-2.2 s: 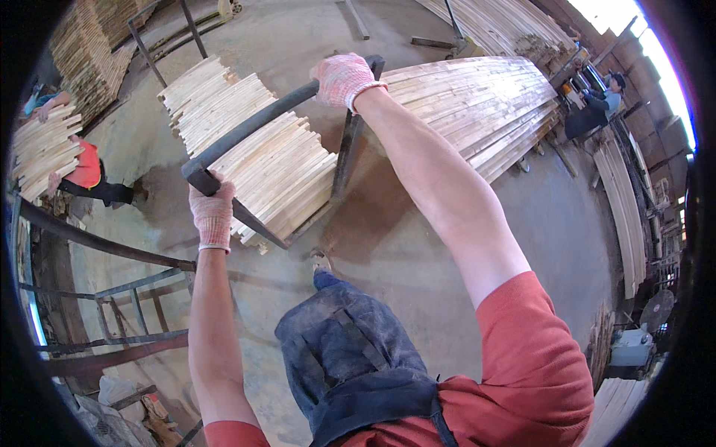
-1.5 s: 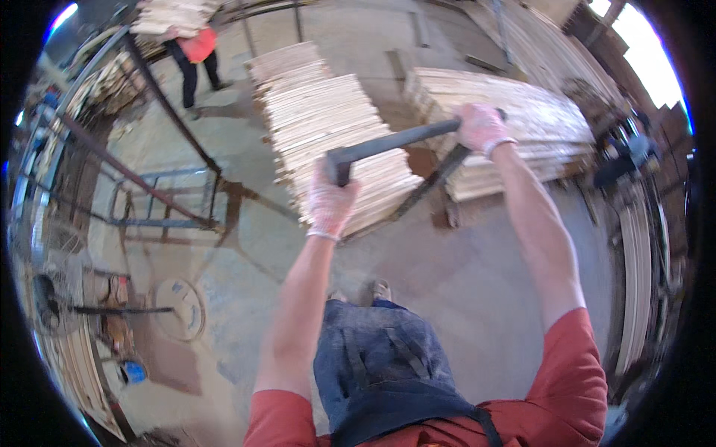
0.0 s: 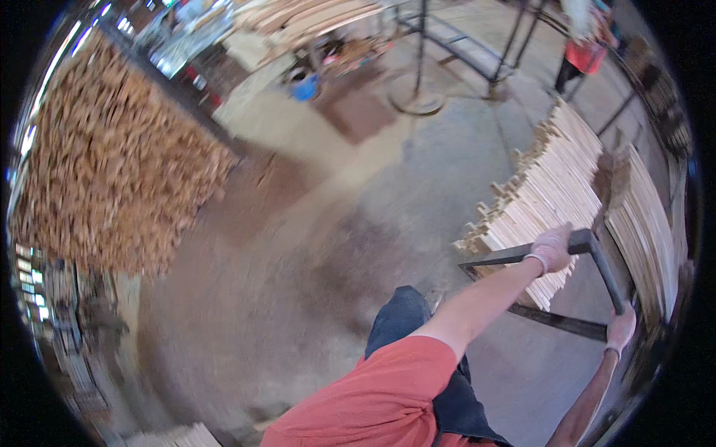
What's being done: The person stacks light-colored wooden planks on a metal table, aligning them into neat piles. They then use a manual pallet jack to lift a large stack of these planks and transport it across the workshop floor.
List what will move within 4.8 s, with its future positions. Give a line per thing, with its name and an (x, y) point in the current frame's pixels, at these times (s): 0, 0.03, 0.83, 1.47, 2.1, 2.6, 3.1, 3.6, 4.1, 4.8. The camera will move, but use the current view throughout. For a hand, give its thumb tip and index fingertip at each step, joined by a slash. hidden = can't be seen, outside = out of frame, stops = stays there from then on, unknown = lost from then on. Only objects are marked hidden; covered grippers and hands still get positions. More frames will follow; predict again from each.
metal cart loaded with wooden planks: (543, 212) (544, 222) (616, 263) (505, 435) (317, 446) outside (154, 440) (133, 438) (122, 433) (98, 409)
left hand: (565, 260)/(568, 245) (564, 264)/(568, 249) (570, 240)/(577, 227) (466, 372)/(483, 361) (267, 363)/(282, 356) (185, 364)/(203, 362) (132, 376)/(137, 373) (114, 387)/(116, 387) (110, 402)/(112, 401) (96, 392)/(94, 390)
right hand: (621, 307)/(627, 302) (623, 308)/(629, 306) (632, 287)/(634, 290) outside outside outside outside outside outside unknown

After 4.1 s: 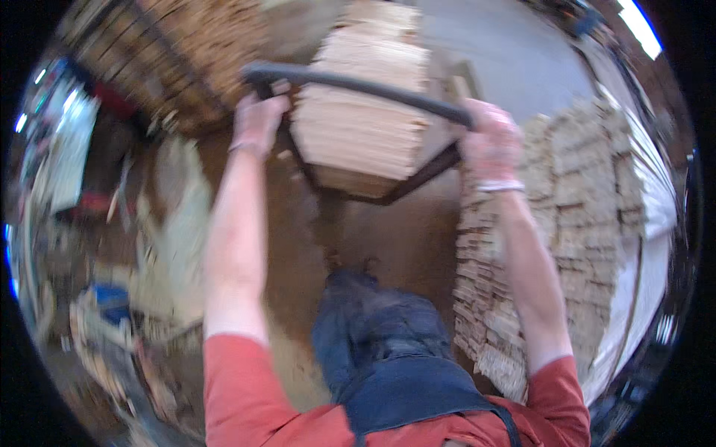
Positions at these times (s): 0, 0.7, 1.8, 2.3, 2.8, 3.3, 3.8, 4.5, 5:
metal cart loaded with wooden planks: (360, 112) (286, 363) outside outside outside outside outside hidden hidden
left hand: (278, 102)/(280, 94) (240, 353)/(230, 343) outside outside outside outside outside outside unknown
right hand: (464, 120)/(459, 103) (444, 368)/(436, 357) outside outside outside unknown

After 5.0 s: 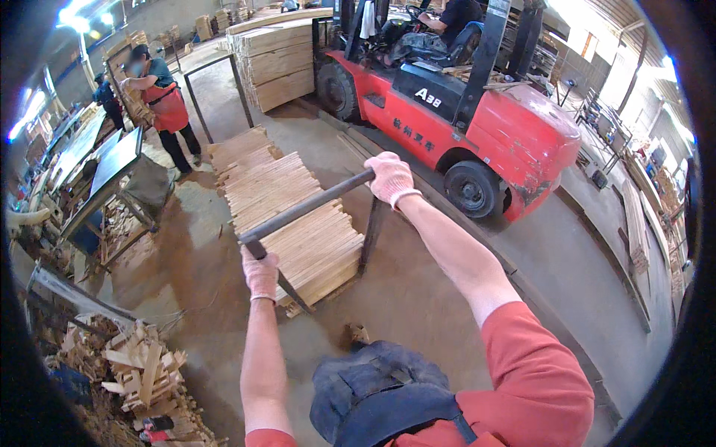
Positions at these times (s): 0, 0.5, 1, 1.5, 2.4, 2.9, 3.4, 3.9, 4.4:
metal cart loaded with wooden planks: (291, 218) (280, 304) (273, 370) (200, 418) outside hidden hidden hidden hidden
left hand: (272, 255)/(259, 243) (358, 339)/(337, 328) outside unknown
right hand: (372, 181)/(371, 168) (358, 319)/(348, 313) (326, 356)/(321, 334) (278, 439)/(281, 430) unknown

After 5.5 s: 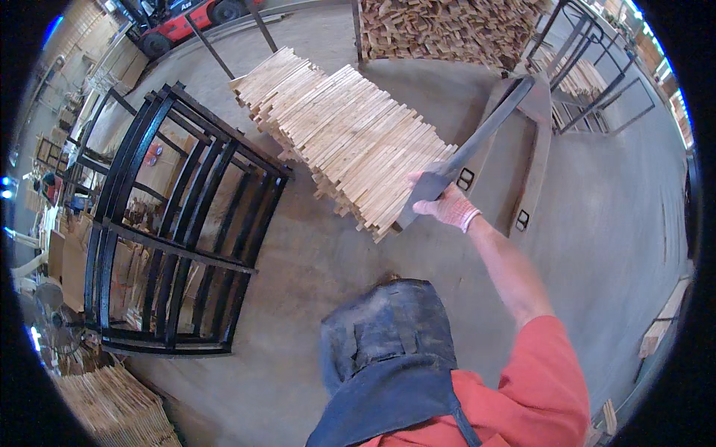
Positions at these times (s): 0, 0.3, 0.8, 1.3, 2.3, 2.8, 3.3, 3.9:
metal cart loaded with wooden planks: (349, 140) (372, 164) (406, 183) (444, 206) (592, 261) (612, 300) (627, 186) (583, 340)
left hand: (347, 405)/(349, 409) (309, 409)/(311, 415) (374, 435)/(379, 437) (396, 437)/(397, 441) (481, 361)/(481, 364) (508, 369)/(507, 372) (475, 390)/(472, 393) outside
right hand: (418, 209)/(412, 178) (476, 218)/(472, 187) (482, 221)/(479, 199) (507, 243)/(507, 232) (599, 263)/(602, 251) (617, 313)/(618, 307) (631, 253)/(625, 245) (576, 367)/(579, 353)

